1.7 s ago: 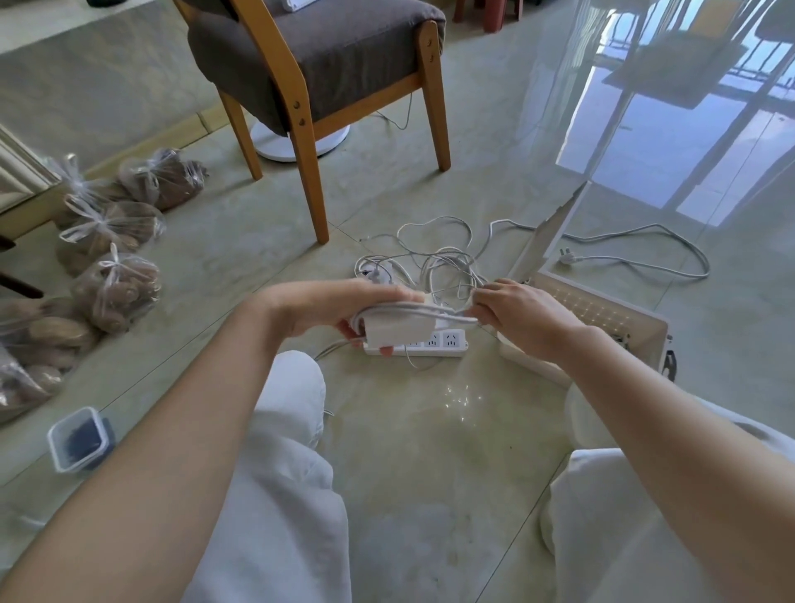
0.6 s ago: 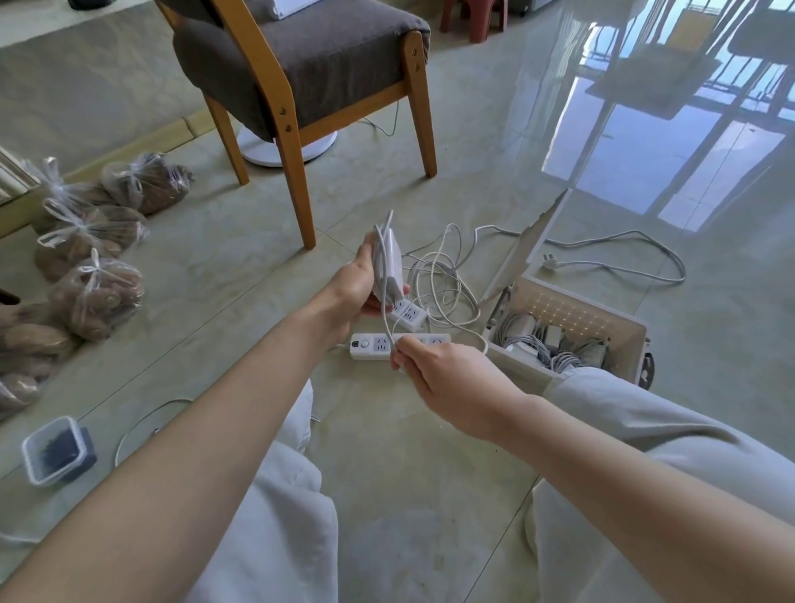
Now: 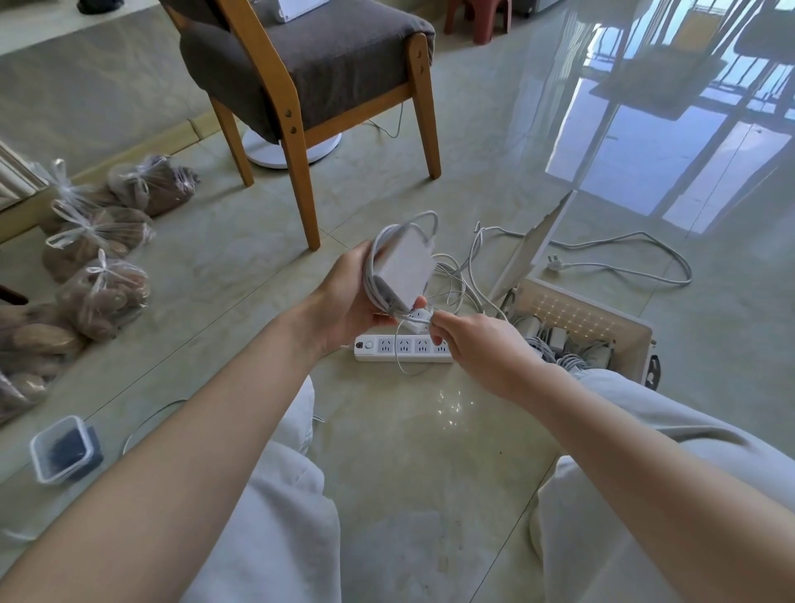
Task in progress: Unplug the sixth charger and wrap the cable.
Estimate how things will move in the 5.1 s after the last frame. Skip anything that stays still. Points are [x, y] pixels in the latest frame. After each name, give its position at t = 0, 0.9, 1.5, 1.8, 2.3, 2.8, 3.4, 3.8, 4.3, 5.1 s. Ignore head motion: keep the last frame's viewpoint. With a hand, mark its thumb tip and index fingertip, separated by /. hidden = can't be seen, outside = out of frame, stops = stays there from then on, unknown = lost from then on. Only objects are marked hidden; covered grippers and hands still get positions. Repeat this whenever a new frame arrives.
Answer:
large white square charger with cable: [402, 265] [367, 275] [406, 282] [409, 287] [381, 351] [375, 306] [397, 275] [407, 275] [375, 361] [403, 294]
left hand: [391, 236]/[428, 260] [375, 263]/[345, 277] [393, 256]/[429, 286] [397, 260]/[433, 292] [411, 324]/[394, 355] [386, 291]/[349, 304] [384, 244]/[417, 284] [407, 246]/[432, 278] [411, 346]/[360, 358] [402, 260]/[418, 312]
right hand: [449, 328]/[437, 332] [405, 330]/[392, 329] [411, 346]/[402, 349] [416, 341]/[412, 347] [448, 321]/[461, 329] [410, 336]/[408, 335] [422, 353]/[405, 350] [441, 340]/[435, 356] [436, 328]/[452, 341] [411, 350]/[405, 341]

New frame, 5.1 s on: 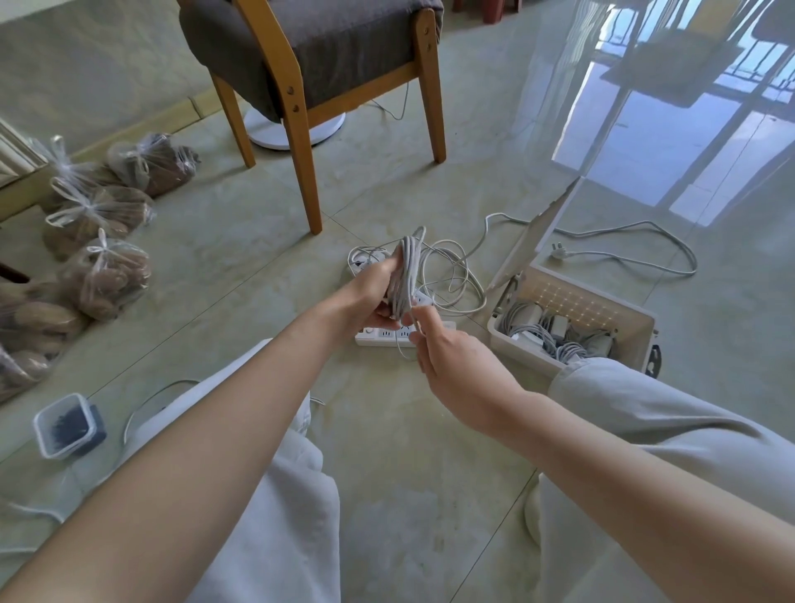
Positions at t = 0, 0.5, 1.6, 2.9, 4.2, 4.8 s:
large white square charger with cable: [405, 276] [413, 247] [437, 284] [437, 285] [419, 268] [436, 276]
left hand: [405, 242]/[420, 295] [401, 223]/[440, 241] [417, 264]/[457, 275] [420, 255]/[419, 245] [367, 234]/[395, 255] [388, 254]/[415, 276]
right hand: [413, 332]/[406, 323] [436, 323]/[440, 345] [469, 315]/[464, 337] [468, 286]/[453, 302] [461, 273]/[437, 289] [475, 258]/[458, 276]

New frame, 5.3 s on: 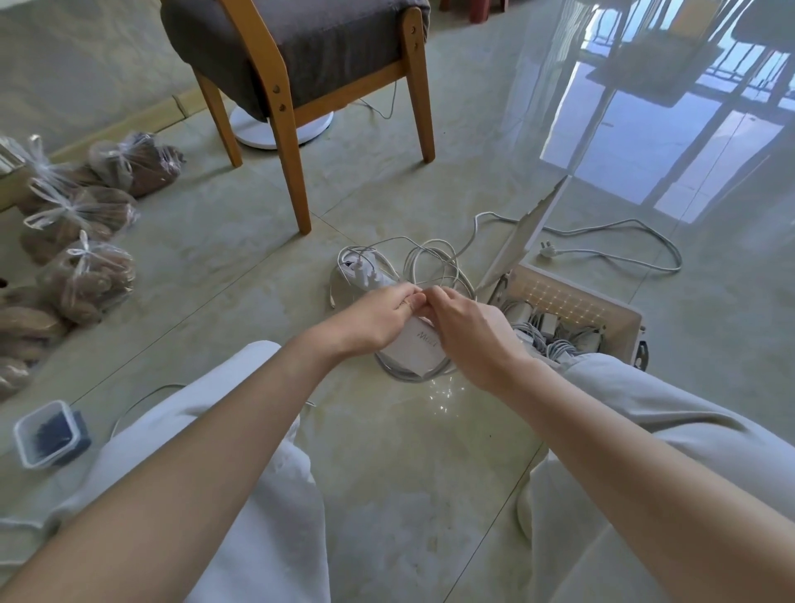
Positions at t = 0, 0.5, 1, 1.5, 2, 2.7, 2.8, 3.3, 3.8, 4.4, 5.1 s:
large white square charger with cable: [414, 347] [416, 305] [429, 320] [405, 274] [392, 274] [405, 272] [405, 272] [407, 289] [410, 291] [404, 293] [397, 294]
left hand: [423, 291]/[429, 305] [383, 255]/[398, 270] [439, 300]/[424, 291] [395, 247]/[383, 251] [378, 248]/[370, 258] [395, 249]/[394, 259] [395, 249]/[394, 258] [397, 262]/[385, 261] [402, 266]/[384, 268] [401, 271]/[372, 270] [397, 278]/[378, 279]
right hand: [423, 303]/[423, 295] [444, 272]/[450, 295] [448, 274]/[442, 282] [460, 265]/[449, 272] [469, 309]/[459, 334] [474, 280]/[461, 282] [461, 283]/[453, 282] [431, 302]/[430, 297] [459, 291]/[443, 306] [444, 295]/[436, 264] [408, 329]/[413, 320]

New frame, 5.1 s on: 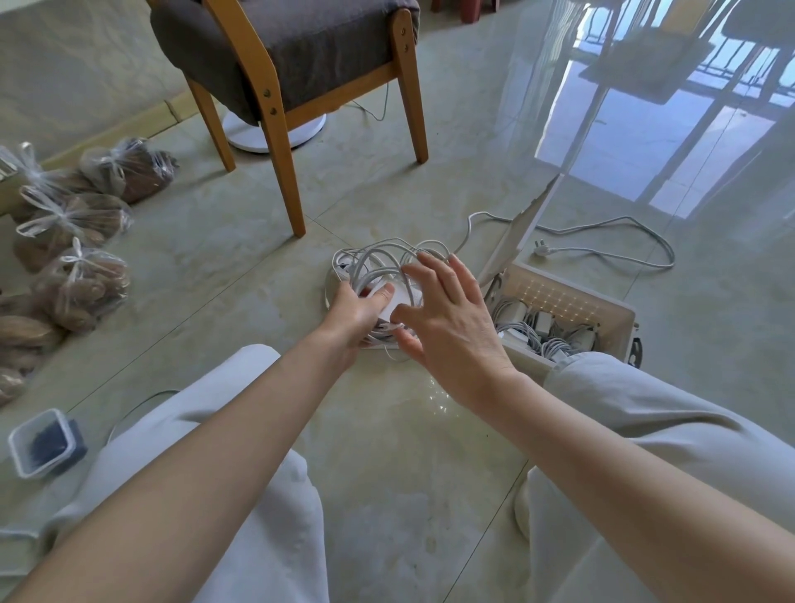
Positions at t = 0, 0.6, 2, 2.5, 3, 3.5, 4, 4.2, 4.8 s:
large white square charger with cable: [389, 296] [389, 300] [411, 311] [408, 312] [407, 309] [417, 319] [400, 319] [417, 315] [451, 317]
left hand: [389, 280]/[370, 281] [376, 291]/[383, 297] [402, 285]/[409, 285] [397, 281]/[395, 281] [393, 287]/[397, 281] [416, 285]/[412, 284] [402, 300]/[395, 286] [410, 284]/[405, 282] [457, 290]/[454, 272]
right hand: [399, 331]/[404, 322] [396, 306]/[400, 320] [429, 306]/[428, 305] [422, 305]/[452, 287] [438, 310]/[441, 280] [439, 319]/[431, 306] [414, 319]/[407, 324] [453, 288]/[446, 280] [493, 310]/[484, 262]

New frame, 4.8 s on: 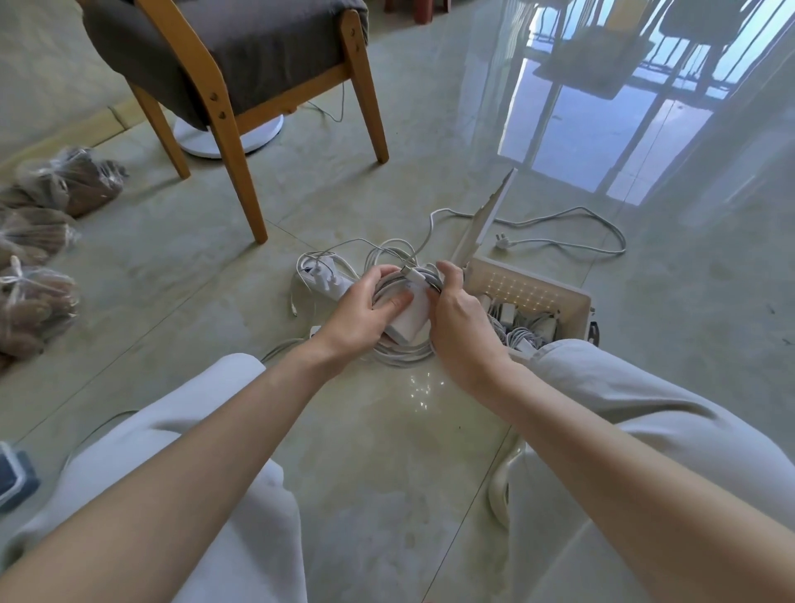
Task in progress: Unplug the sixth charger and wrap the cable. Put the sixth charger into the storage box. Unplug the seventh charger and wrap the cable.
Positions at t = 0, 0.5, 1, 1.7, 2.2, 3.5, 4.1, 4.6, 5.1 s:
large white square charger with cable: [407, 313] [387, 304] [388, 289] [388, 290] [421, 267] [533, 302] stops
small white charger with thin cable: [324, 281] [324, 281] [324, 281] [324, 281] [324, 281] [324, 281] [324, 281] [339, 289] [337, 285]
left hand: [411, 286]/[408, 269] [385, 254]/[388, 261] [388, 238]/[393, 251] [383, 240]/[383, 259] [397, 221]/[412, 237] [448, 329]/[458, 327] [363, 313]/[377, 306] [325, 281]/[320, 260] [325, 276]/[321, 253]
right hand: [447, 304]/[436, 257] [404, 281]/[414, 260] [422, 253]/[414, 258] [412, 249]/[414, 247] [437, 216]/[444, 247] [530, 303]/[557, 288] [428, 299]/[415, 285] [336, 288]/[340, 272] [329, 284]/[335, 281]

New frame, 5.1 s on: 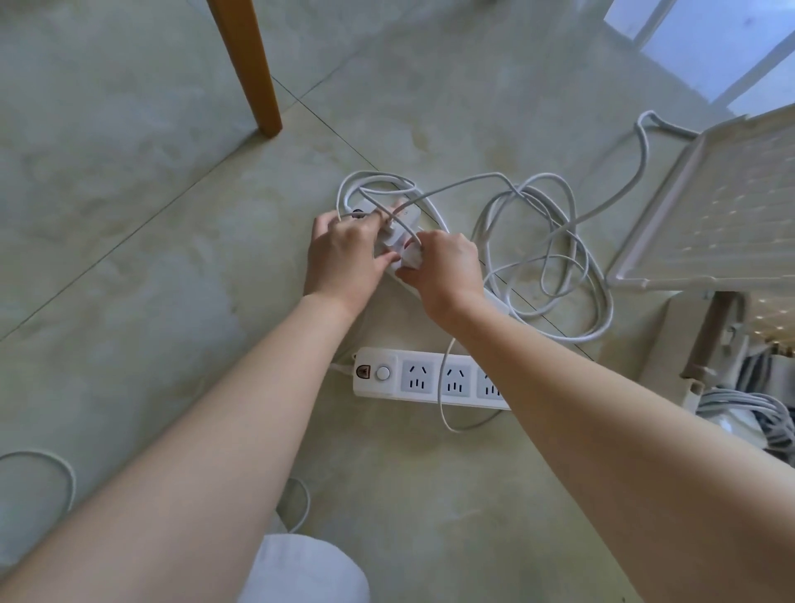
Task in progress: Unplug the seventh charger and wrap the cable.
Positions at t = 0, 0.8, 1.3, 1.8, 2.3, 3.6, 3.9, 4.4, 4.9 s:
small white charger with thin cable: [411, 254] [483, 249] [702, 322] hidden hidden hidden hidden hidden hidden
left hand: [397, 245]/[394, 191] [399, 248]/[391, 238] outside/[719, 246] unknown
right hand: [402, 262]/[414, 254] [458, 225]/[485, 238] [711, 213]/[660, 266] unknown

